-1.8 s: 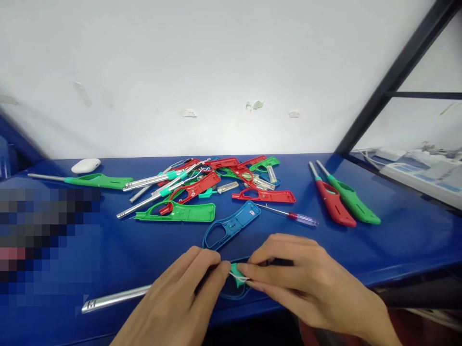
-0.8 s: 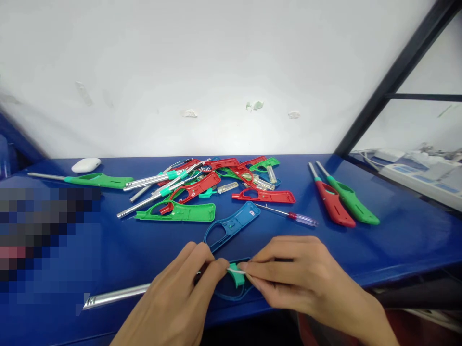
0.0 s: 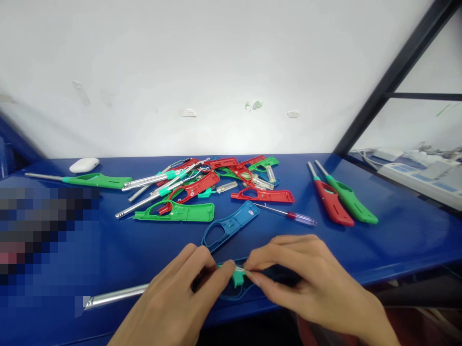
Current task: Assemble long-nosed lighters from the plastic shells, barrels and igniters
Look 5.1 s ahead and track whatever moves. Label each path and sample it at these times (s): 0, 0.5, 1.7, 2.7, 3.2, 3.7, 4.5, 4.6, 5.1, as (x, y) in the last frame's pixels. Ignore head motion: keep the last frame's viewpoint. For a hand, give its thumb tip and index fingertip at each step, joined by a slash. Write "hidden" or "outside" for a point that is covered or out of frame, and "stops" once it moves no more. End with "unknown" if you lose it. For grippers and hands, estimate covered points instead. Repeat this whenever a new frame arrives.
left hand: (196, 273)/(234, 266) (214, 279)/(237, 261) (188, 283)/(235, 263) (194, 270)/(230, 264) (195, 272)/(228, 260) (197, 269)/(232, 266) (171, 289)/(209, 275) (168, 291)/(207, 276) (201, 273)/(218, 264)
right hand: (250, 273)/(246, 275) (268, 266)/(248, 269) (252, 277)/(235, 275) (243, 268)/(239, 271) (245, 266)/(238, 270) (244, 268)/(236, 272) (246, 266)/(237, 270) (246, 266)/(238, 275) (246, 265)/(237, 275)

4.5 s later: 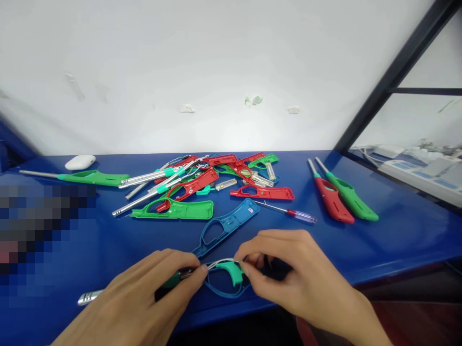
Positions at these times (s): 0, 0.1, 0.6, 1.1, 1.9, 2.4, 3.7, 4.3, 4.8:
left hand: (169, 287)/(207, 273) (166, 289)/(205, 274) (199, 271)/(217, 262) (202, 263)/(223, 268) (209, 260)/(226, 266) (206, 259)/(223, 268) (205, 261)/(221, 269) (178, 288)/(216, 276) (201, 293)/(214, 275)
right hand: (245, 264)/(236, 269) (245, 264)/(237, 273) (245, 263)/(236, 273) (242, 266)/(229, 267) (241, 264)/(225, 266) (241, 267)/(228, 269) (243, 267)/(232, 271) (244, 266)/(233, 273) (240, 262)/(238, 265)

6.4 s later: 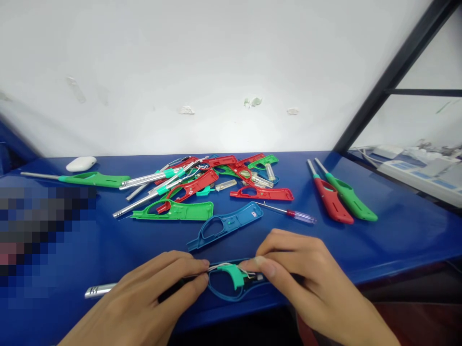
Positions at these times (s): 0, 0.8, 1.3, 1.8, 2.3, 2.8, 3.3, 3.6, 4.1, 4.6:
clear gas tank with white valve: (225, 185) (225, 185) (225, 185) (225, 185) (225, 185) (225, 185) (225, 185) (231, 194) (242, 148) (256, 159)
left hand: (162, 290)/(204, 281) (175, 259)/(188, 234) (185, 247)/(187, 251) (180, 275)/(192, 259) (176, 248)/(181, 238) (144, 227)/(154, 220) (145, 227)/(155, 224) (147, 228)/(157, 226) (148, 233)/(153, 225) (149, 235)/(153, 225)
right hand: (254, 258)/(252, 290) (281, 213)/(271, 207) (275, 217)/(266, 211) (263, 257)/(256, 238) (259, 241)/(243, 234) (215, 192)/(213, 188) (221, 183)/(218, 176) (227, 195)/(228, 188) (230, 165)/(226, 156) (245, 165)/(244, 158)

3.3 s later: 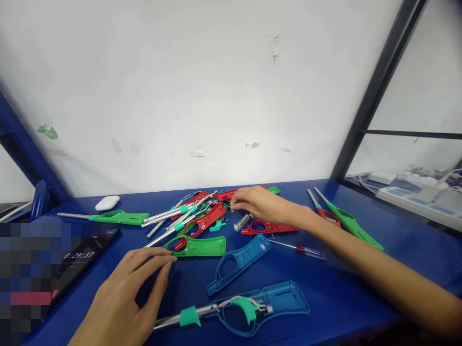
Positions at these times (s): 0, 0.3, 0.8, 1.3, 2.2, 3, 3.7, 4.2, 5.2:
clear gas tank with white valve: (241, 223) (242, 228) (248, 187) (261, 194) hidden hidden (230, 210) (230, 215) (213, 223)
small red lever piece: (180, 244) (180, 244) (180, 244) (180, 244) hidden hidden hidden (194, 230) hidden
left hand: (174, 263)/(179, 260) (176, 264)/(181, 262) (171, 270)/(174, 261) (171, 272)/(173, 261) (174, 266)/(178, 264) (174, 267)/(179, 266) (202, 219)/(214, 216) (191, 222)/(195, 215) (191, 220)/(192, 216)
right hand: (232, 217)/(229, 210) (238, 229)/(239, 222) (239, 200)/(235, 192) (252, 198)/(250, 191) (226, 218)/(221, 209) (199, 241)/(196, 232) (202, 214)/(210, 230) (209, 226)/(204, 233) (199, 231)/(192, 232)

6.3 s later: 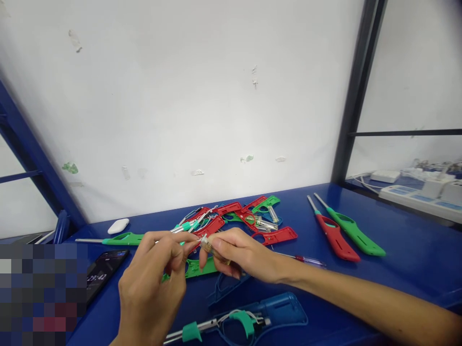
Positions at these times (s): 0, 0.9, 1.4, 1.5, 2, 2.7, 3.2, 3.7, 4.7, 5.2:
blue lighter shell with metal barrel and green trigger: (240, 322) (240, 322) (245, 321) (246, 322) (244, 323) (243, 324) (244, 324) (243, 324) (250, 322) (250, 323)
clear gas tank with white valve: (211, 247) (228, 227) (285, 273) (283, 276) (277, 282) (276, 301) (284, 299) (268, 308) (272, 295) (269, 287)
left hand: (182, 244)/(177, 276) (210, 255)/(220, 253) (232, 296)/(248, 306) (233, 304)/(247, 308) (229, 310)/(234, 337) (212, 316)/(228, 343) (219, 314)/(229, 331) (218, 310)/(229, 331) (220, 315)/(241, 312) (214, 320)/(241, 311)
right hand: (209, 239)/(204, 274) (222, 231)/(233, 242) (268, 299)/(277, 300) (266, 302)/(275, 301) (262, 304)/(270, 307) (271, 300)/(269, 315) (276, 299)/(267, 309) (274, 299)/(272, 315) (263, 303)/(271, 315) (267, 299)/(262, 303)

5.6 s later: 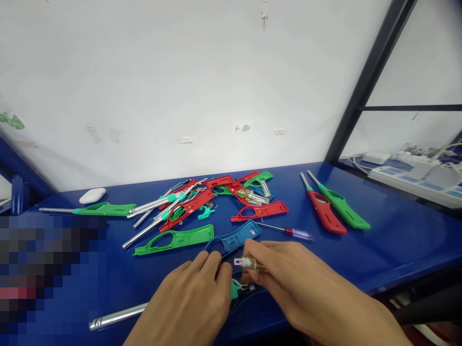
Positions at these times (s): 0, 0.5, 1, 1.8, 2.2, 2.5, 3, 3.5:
clear gas tank with white valve: (249, 263) (253, 262) (235, 272) (235, 263) (237, 260) (236, 260) (231, 258) (234, 250)
right hand: (261, 272)/(248, 282) (270, 272)/(246, 280) (271, 284)/(237, 282) (269, 276)/(234, 266) (271, 278)/(237, 267) (267, 279)/(235, 269) (265, 277)/(233, 266) (252, 265)/(246, 266)

